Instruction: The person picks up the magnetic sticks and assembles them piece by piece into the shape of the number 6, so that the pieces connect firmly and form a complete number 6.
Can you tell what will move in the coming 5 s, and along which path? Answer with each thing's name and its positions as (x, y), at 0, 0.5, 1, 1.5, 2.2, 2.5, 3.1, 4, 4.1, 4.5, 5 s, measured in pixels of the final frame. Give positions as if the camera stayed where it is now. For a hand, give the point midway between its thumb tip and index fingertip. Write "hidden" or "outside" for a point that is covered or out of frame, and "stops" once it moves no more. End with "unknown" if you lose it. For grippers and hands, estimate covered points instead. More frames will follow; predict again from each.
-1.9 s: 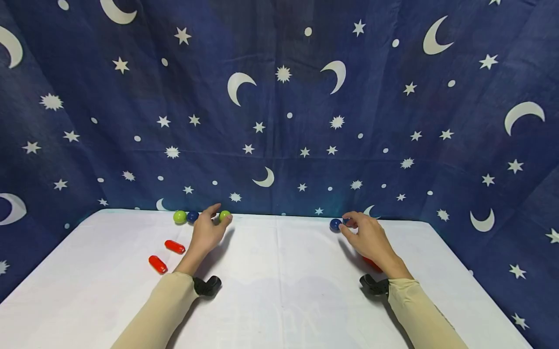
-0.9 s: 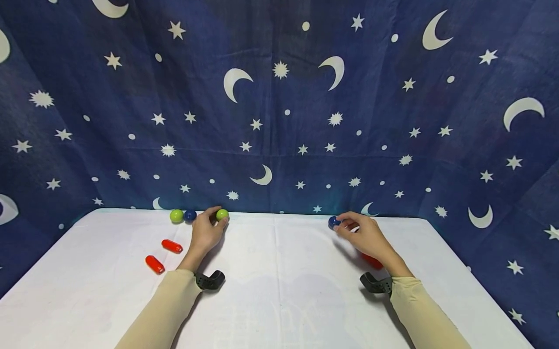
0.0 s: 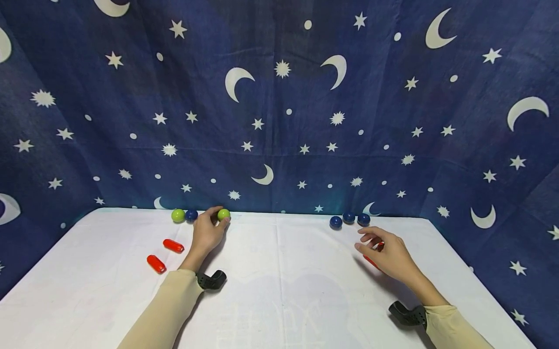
lime green magnetic ball: (224, 214) (223, 214) (224, 215) (224, 215) (224, 215) (224, 215) (224, 215) (224, 216) (223, 215) (226, 214) (256, 212)
short red magnetic stick: (372, 261) (372, 261) (373, 259) (369, 263) (365, 263) (365, 264) (366, 264) (361, 266) stops
left hand: (224, 213) (224, 213) (225, 213) (225, 214) (225, 214) (225, 214) (225, 214) (225, 214) (225, 213) (227, 214) (258, 212)
right hand: (360, 240) (373, 256) (372, 261) (366, 262) (362, 265) (361, 265) (360, 264) (358, 268) stops

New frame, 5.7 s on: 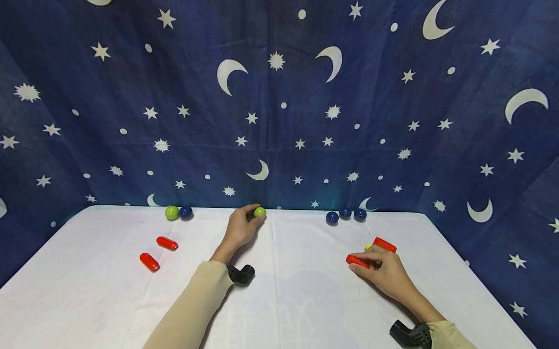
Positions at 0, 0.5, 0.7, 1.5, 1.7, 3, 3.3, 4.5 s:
short red magnetic stick: (357, 262) (358, 262) (357, 261) (342, 235) (331, 226) (294, 213) (292, 212) (276, 213)
right hand: (353, 264) (354, 263) (353, 262) (338, 237) (327, 229) (290, 217) (287, 216) (272, 216)

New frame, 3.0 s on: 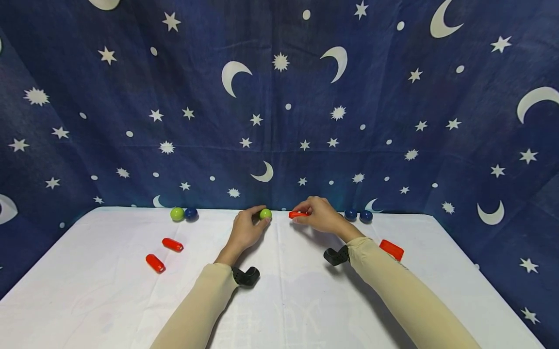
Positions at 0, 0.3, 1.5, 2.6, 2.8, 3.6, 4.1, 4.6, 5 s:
short red magnetic stick: (299, 214) (297, 214) (280, 214) stops
right hand: (295, 218) (292, 218) (277, 218) (290, 213) (295, 212) (310, 217) (317, 216) (332, 210) (338, 211)

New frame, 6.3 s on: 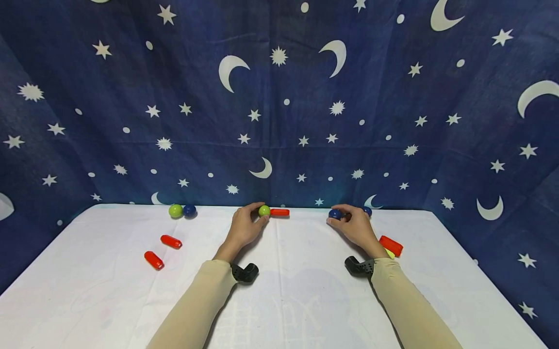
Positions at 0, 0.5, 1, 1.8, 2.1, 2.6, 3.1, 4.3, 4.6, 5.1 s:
dark blue magnetic ball: (335, 215) (332, 214) (319, 214) (299, 211) (296, 211) stops
right hand: (332, 215) (329, 214) (316, 214) (296, 213) stops

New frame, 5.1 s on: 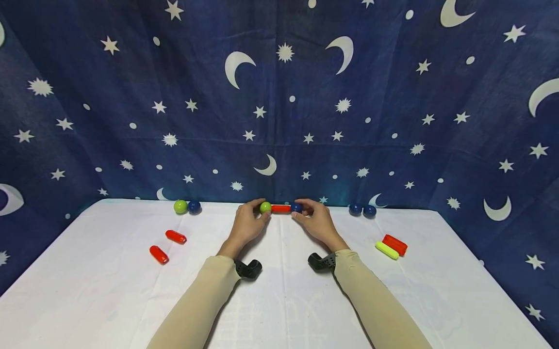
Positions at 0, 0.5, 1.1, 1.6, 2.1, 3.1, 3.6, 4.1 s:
left hand: (268, 207) (266, 205) (252, 197) (228, 196) (208, 199) (176, 220) (180, 233) (183, 235)

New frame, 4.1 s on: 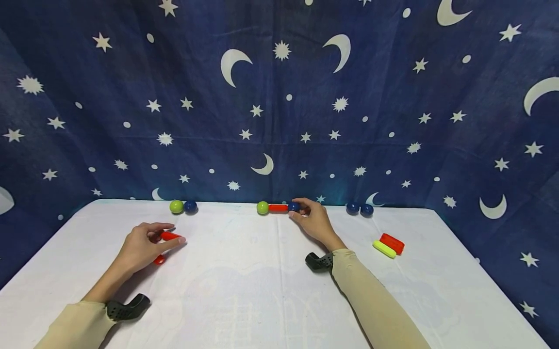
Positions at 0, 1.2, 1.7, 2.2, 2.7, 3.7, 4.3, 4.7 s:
short red magnetic stick: (172, 237) (169, 227) (180, 224) (212, 219) (245, 213) (261, 219) stops
left hand: (179, 236) (173, 224) (183, 221) (216, 218) (247, 212) (262, 217) stops

